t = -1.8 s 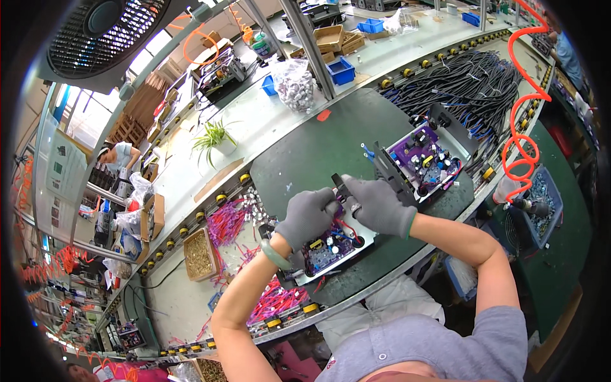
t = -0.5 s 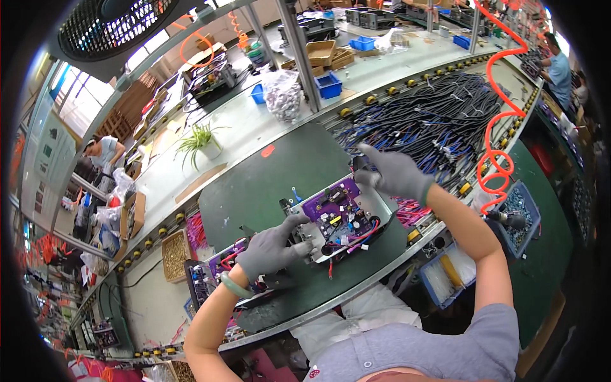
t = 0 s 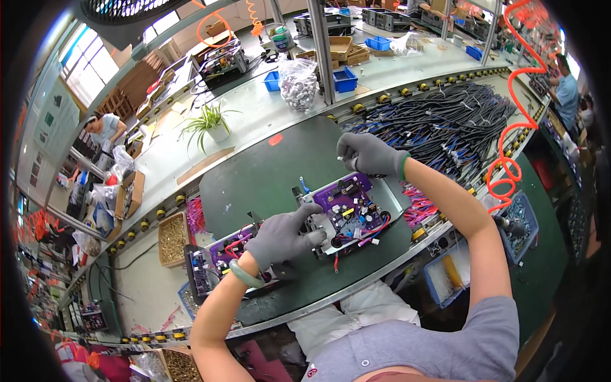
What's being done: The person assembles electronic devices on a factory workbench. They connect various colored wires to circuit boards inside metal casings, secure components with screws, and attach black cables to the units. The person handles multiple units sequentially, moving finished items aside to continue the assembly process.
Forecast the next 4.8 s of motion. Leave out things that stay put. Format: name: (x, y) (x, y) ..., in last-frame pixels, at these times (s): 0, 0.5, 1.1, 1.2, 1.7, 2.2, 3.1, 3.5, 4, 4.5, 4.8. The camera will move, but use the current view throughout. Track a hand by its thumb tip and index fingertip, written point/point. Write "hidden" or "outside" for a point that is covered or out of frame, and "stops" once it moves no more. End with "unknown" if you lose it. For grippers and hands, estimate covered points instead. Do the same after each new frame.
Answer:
left hand: (320, 237)/(314, 210) (324, 234)/(319, 210) (321, 234)/(318, 210) (322, 233)/(318, 210) (322, 235)/(316, 208) (321, 234)/(315, 205) (368, 211)/(367, 205) (368, 207)/(364, 203) (352, 224)/(355, 195) (355, 261)/(366, 242) (361, 264)/(364, 242)
right hand: (348, 164)/(343, 157) (346, 159)/(341, 158) (364, 170)/(361, 169) (367, 173)/(365, 172) (357, 171)/(356, 168) (369, 223)/(365, 213) (378, 220)/(382, 211) (376, 204)/(376, 201) (373, 198)/(374, 197) (376, 201)/(374, 201) (372, 203)/(376, 201)

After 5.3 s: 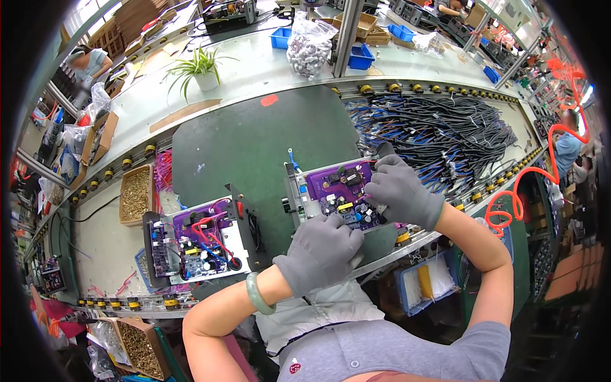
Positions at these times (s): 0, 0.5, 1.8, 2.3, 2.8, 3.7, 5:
left hand: (354, 255)/(350, 242) (359, 247)/(358, 226) (346, 183)/(333, 183) (330, 225)/(336, 215) (328, 224)/(340, 219) (345, 238)/(362, 239) (321, 181)/(308, 176)
right hand: (371, 200)/(376, 196) (371, 199)/(366, 197) (373, 188)/(373, 189) (376, 188)/(375, 191) (377, 194)/(376, 195) (361, 279)/(358, 270) (324, 230)/(323, 224)

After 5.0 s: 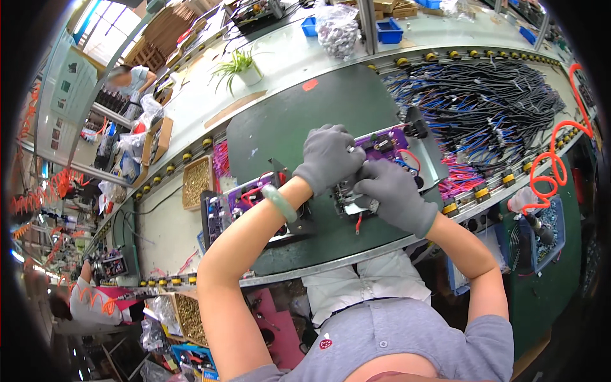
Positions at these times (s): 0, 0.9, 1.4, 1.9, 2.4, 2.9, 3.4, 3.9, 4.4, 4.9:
left hand: (358, 152)/(347, 148) (356, 152)/(350, 153) (352, 162)/(340, 160) (338, 169)/(340, 155) (337, 162)/(329, 159) (324, 164)/(328, 162) (328, 165)/(331, 161) (339, 167)/(337, 156) (335, 179)/(319, 156) (334, 183)/(323, 164)
right hand: (362, 197)/(360, 191) (360, 203)/(357, 201) (352, 176)/(357, 168) (342, 170)/(338, 164) (348, 178)/(345, 162) (352, 169)/(347, 161) (345, 173)/(345, 167) (347, 172)/(345, 165) (345, 161)/(343, 162) (345, 171)/(342, 174)

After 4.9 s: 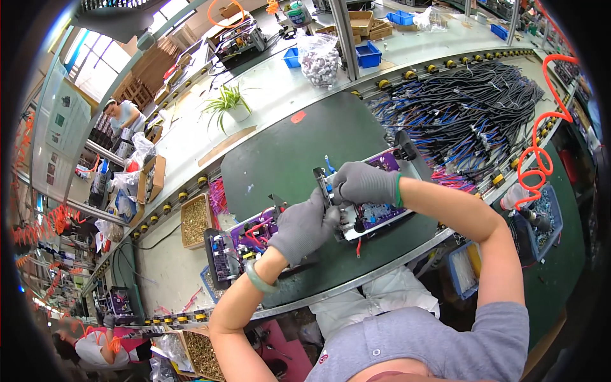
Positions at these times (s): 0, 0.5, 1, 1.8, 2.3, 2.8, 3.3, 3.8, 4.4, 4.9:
metal casing with purple circuit board: (372, 191) (376, 191) (385, 179) (472, 131) (469, 136) (458, 142) (426, 162) (382, 186) (382, 191) (380, 192)
metal casing with purple circuit board: (252, 244) (252, 244) (265, 244) (259, 240) stops
dark green work pallet: (309, 180) (309, 180) (316, 198) (376, 148) (372, 152) (372, 152) (349, 164) (316, 179) stops
short black wire with white connectors: hidden hidden hidden hidden hidden hidden (211, 218) (309, 148) (359, 181) (360, 182)
left hand: (332, 211)/(319, 194) (207, 230)/(194, 218) (230, 254)/(236, 240) (273, 247)/(270, 241) (267, 222)/(257, 219) (275, 203)/(272, 204) (209, 225)/(215, 221) (301, 144)/(308, 153) (359, 178)/(357, 177) (359, 180)/(358, 178)
right hand: (340, 198)/(338, 202) (408, 133)/(402, 119) (415, 126)/(407, 115) (490, 96)/(487, 101) (483, 101)/(482, 101) (474, 100)/(475, 104) (451, 118)/(453, 121) (402, 148)/(402, 132) (394, 155)/(398, 143) (395, 154)/(399, 142)

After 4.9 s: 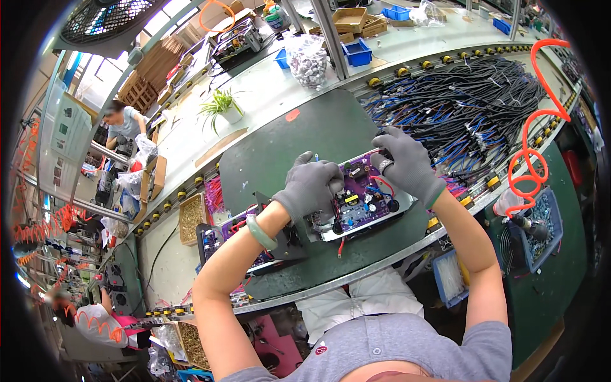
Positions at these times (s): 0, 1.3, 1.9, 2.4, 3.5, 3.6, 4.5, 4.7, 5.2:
metal casing with purple circuit board: (357, 196) (376, 175) (375, 194) (360, 205) (364, 194) (363, 193) (345, 186) (341, 188) (348, 189)
short black wire with white connectors: (338, 185) hidden hidden hidden (325, 196) stops
left hand: (337, 183)/(336, 181) (343, 179)/(343, 174) (343, 176)/(337, 174) (331, 180)/(325, 161) (325, 204)/(313, 192) (325, 204)/(313, 194) (304, 193)/(305, 180) (304, 191)/(302, 180) (299, 207)/(292, 181)

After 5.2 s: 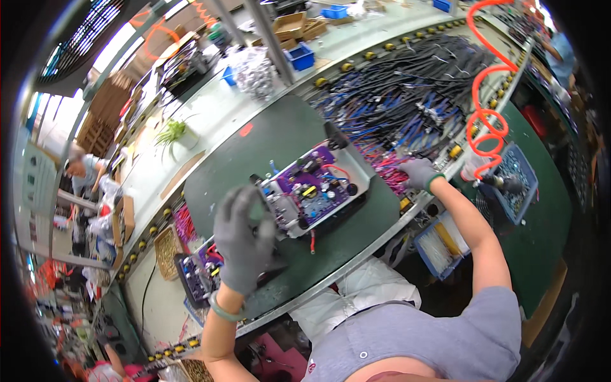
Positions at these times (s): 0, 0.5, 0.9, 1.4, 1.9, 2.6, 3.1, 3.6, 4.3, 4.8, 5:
red wire with purple ends: hidden hidden hidden hidden (400, 150) (397, 137) (293, 192) (300, 160) (312, 167) stops
red wire with purple ends: hidden hidden hidden hidden (402, 154) (406, 148) (366, 141) (328, 153) (327, 159) (326, 161) (327, 153)
left hand: (267, 216)/(255, 192) (359, 271)/(361, 261) (356, 262)/(358, 255) (354, 263)/(355, 257) (354, 261)/(356, 256) (375, 238)/(373, 222) (311, 214)/(329, 209) (309, 169)/(308, 164) (314, 179)/(312, 176) stops
right hand: (404, 181)/(403, 171) (406, 153)/(404, 149) (402, 127)/(399, 122) (410, 178)/(409, 174) (410, 157)/(408, 153) (397, 167)/(393, 169) (356, 157)/(348, 153) (327, 170)/(327, 161) stops

